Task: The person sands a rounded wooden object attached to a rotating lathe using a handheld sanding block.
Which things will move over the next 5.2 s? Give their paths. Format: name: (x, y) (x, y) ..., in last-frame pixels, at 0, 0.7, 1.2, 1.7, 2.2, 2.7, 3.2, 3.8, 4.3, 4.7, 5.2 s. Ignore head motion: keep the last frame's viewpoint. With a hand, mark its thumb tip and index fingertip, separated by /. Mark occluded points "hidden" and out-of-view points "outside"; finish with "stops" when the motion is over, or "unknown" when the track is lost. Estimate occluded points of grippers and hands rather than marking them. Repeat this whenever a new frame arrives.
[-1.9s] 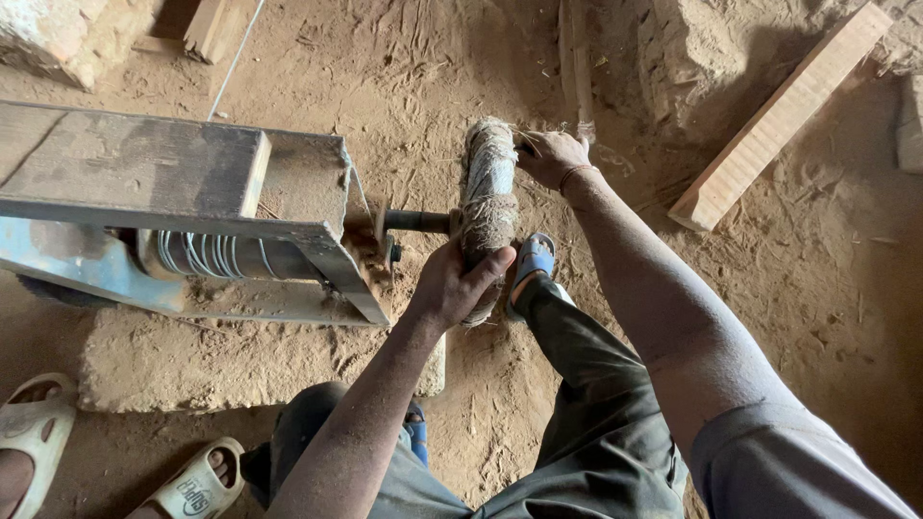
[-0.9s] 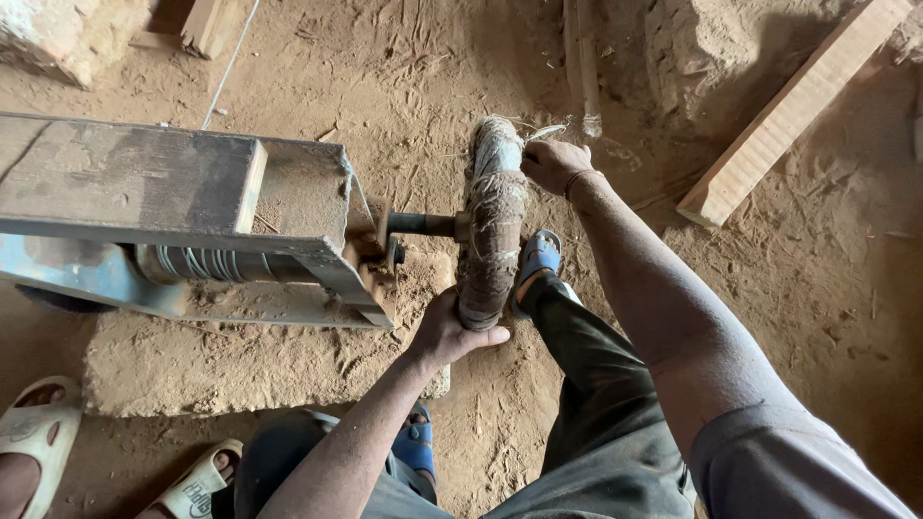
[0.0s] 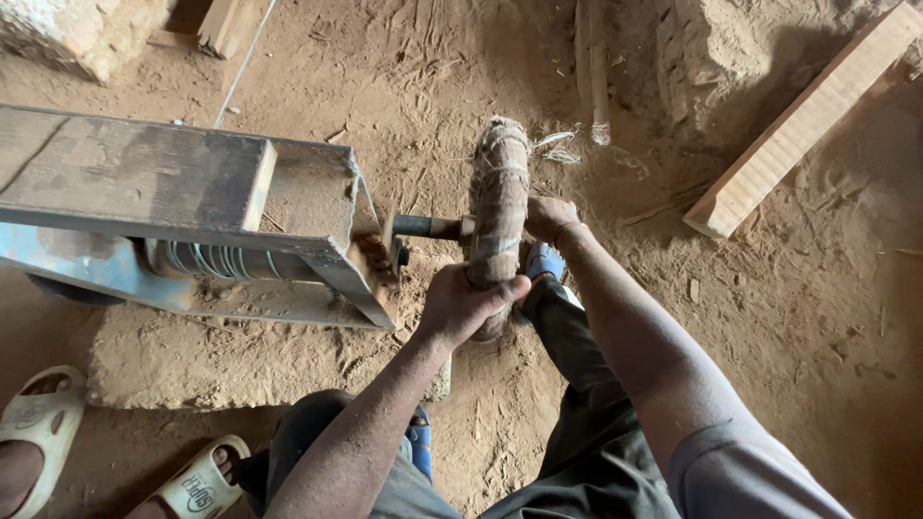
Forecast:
cloth-wrapped winch handwheel with blue crank handle: (498, 225) (493, 223) (491, 224) (493, 224) (491, 227) (491, 228) (491, 241) (483, 262) (492, 242) stops
left hand: (521, 285)/(507, 294) (497, 260)/(509, 259) (512, 344)/(493, 299) (494, 365)/(470, 299) (499, 368)/(491, 299) (505, 348)/(498, 296) (516, 330)/(512, 298) (514, 321)/(508, 274) (490, 367)/(466, 280) (498, 364)/(469, 261) (485, 345)/(487, 283)
right hand: (516, 214)/(526, 215) (513, 242)/(509, 238) (517, 253)/(507, 237) (519, 264)/(509, 246) (507, 287)/(511, 269) (494, 300)/(500, 287) (536, 263)/(537, 244) (466, 222)/(481, 152) (478, 169)/(487, 123) (483, 135)/(482, 122) (494, 112)/(504, 127)

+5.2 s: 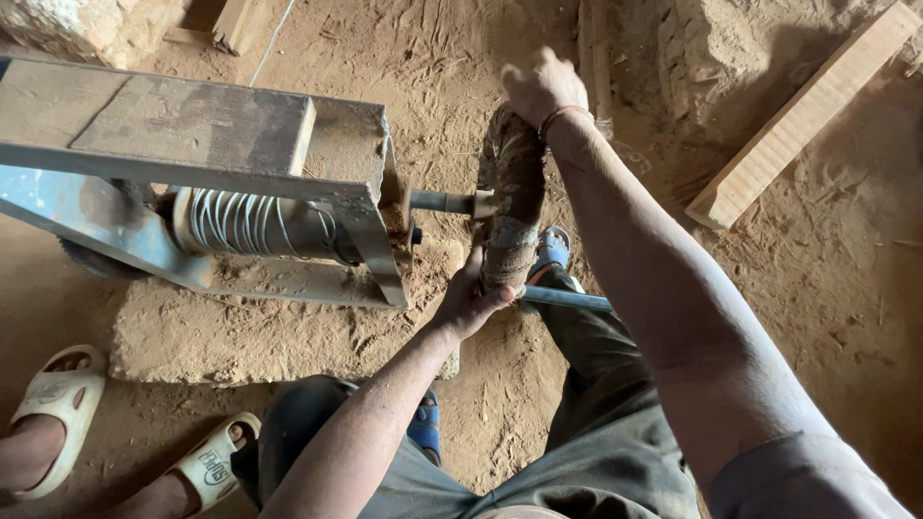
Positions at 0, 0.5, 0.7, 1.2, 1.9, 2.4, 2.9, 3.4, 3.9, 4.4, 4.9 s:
left hand: (510, 295)/(506, 248) (517, 282)/(509, 230) (519, 270)/(515, 234) (502, 332)/(469, 249) (516, 312)/(502, 272) (517, 314)/(512, 273) (486, 301)/(470, 234) (496, 284)/(488, 239) (499, 275)/(487, 239) (497, 267)/(502, 240) (486, 261)/(493, 234)
right hand: (511, 92)/(519, 107) (486, 196)/(498, 135) (496, 172)/(495, 127) (499, 141)/(491, 118) (495, 123)/(488, 107) (495, 129)/(485, 118) (492, 125)/(483, 120) (498, 119)/(495, 109) (511, 74)/(530, 58) (534, 148)/(558, 134) (531, 114)/(561, 104)

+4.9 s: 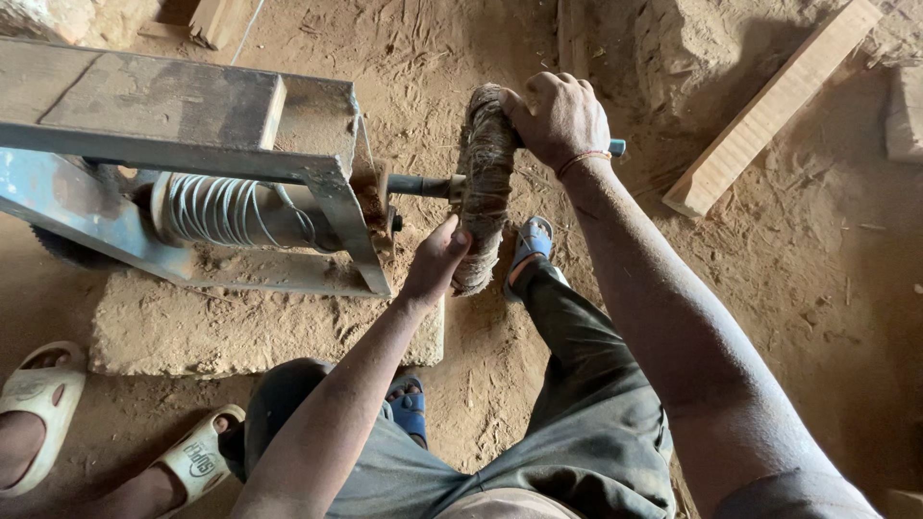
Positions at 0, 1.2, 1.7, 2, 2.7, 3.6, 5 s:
left hand: (461, 242)/(471, 220) (483, 276)/(484, 250) (489, 296)/(488, 242) (500, 292)/(494, 256) (498, 280)/(489, 246) (478, 281)/(460, 212) (477, 268)/(489, 268)
right hand: (503, 97)/(533, 89) (505, 71)/(531, 88) (509, 60)/(533, 79) (509, 57)/(534, 78) (511, 58)/(533, 81) (522, 108)/(534, 98) (522, 128)/(520, 121)

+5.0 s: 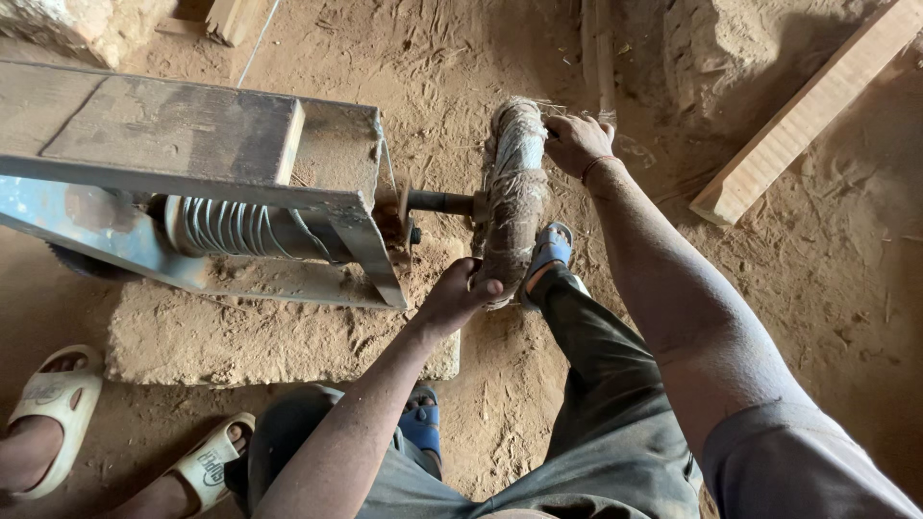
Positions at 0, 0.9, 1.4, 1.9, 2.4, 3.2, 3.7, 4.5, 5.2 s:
left hand: (495, 292)/(505, 286) (490, 304)/(498, 268) (502, 299)/(509, 277) (513, 276)/(510, 278) (516, 254)/(515, 265) (514, 231)/(511, 262) (514, 201)/(510, 236) (535, 291)/(479, 227) (537, 251)/(482, 197)
right hand: (543, 137)/(541, 129) (537, 148)/(533, 142) (540, 150)/(536, 145) (539, 180)/(539, 174) (534, 198)/(539, 189) (527, 215)/(527, 199) (527, 227)/(524, 208) (524, 224)/(523, 206) (522, 251)/(525, 230)

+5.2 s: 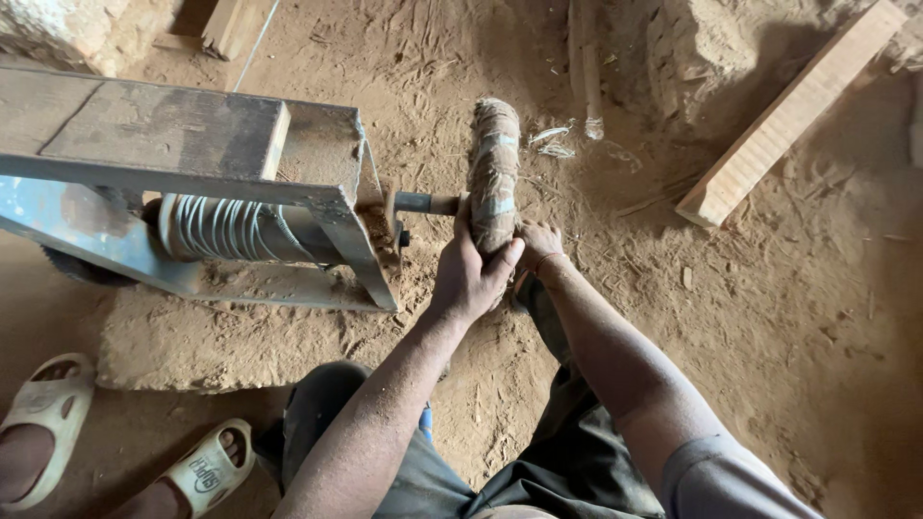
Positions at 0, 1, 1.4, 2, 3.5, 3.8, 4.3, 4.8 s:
cloth-wrapped winch handwheel with blue crank handle: (493, 195) (489, 200) (481, 207) (476, 205) (486, 194) (485, 196) (485, 206) (482, 216)
left hand: (517, 244)/(465, 195) (518, 234)/(468, 184) (485, 264)/(465, 227) (483, 317)/(459, 244) (504, 299)/(498, 266) (506, 287)/(496, 263) stops
right hand: (510, 252)/(513, 231) (486, 122)/(510, 73) (457, 154)/(456, 118) (455, 158)/(448, 125) (470, 127)/(450, 114) (467, 127)/(449, 116) (447, 188)/(457, 134) (463, 171)/(453, 146)

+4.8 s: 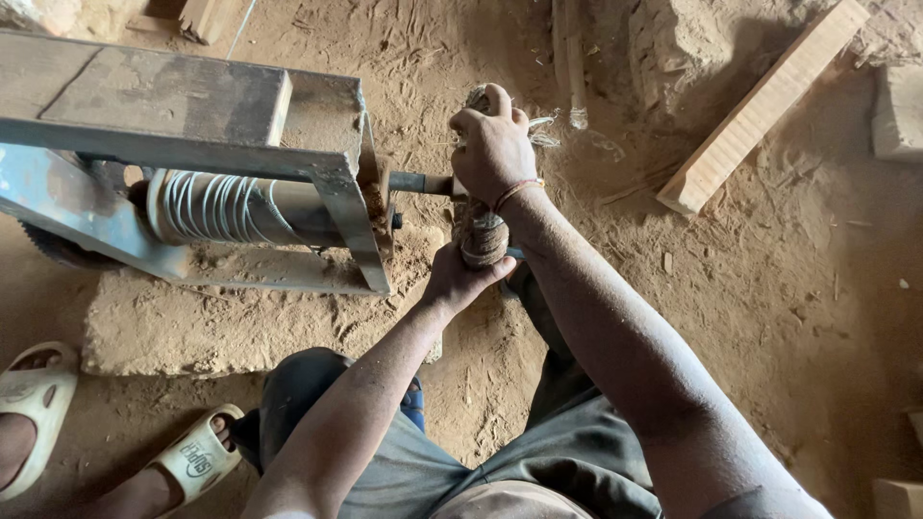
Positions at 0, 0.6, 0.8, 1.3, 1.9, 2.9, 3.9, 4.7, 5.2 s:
left hand: (509, 263)/(498, 238) (517, 229)/(502, 245) (510, 242)/(501, 231) (486, 304)/(452, 236) (493, 297)/(470, 238) (477, 276)/(467, 201) (496, 231)/(481, 211) (479, 256)/(463, 199) (482, 261)/(462, 200)
right hand: (462, 150)/(452, 126) (465, 118)/(451, 111) (464, 118)/(451, 110) (461, 122)/(447, 112) (463, 114)/(447, 107) (463, 110)/(440, 99) (461, 111)/(444, 106) (460, 100)/(449, 98) (473, 112)/(470, 78)

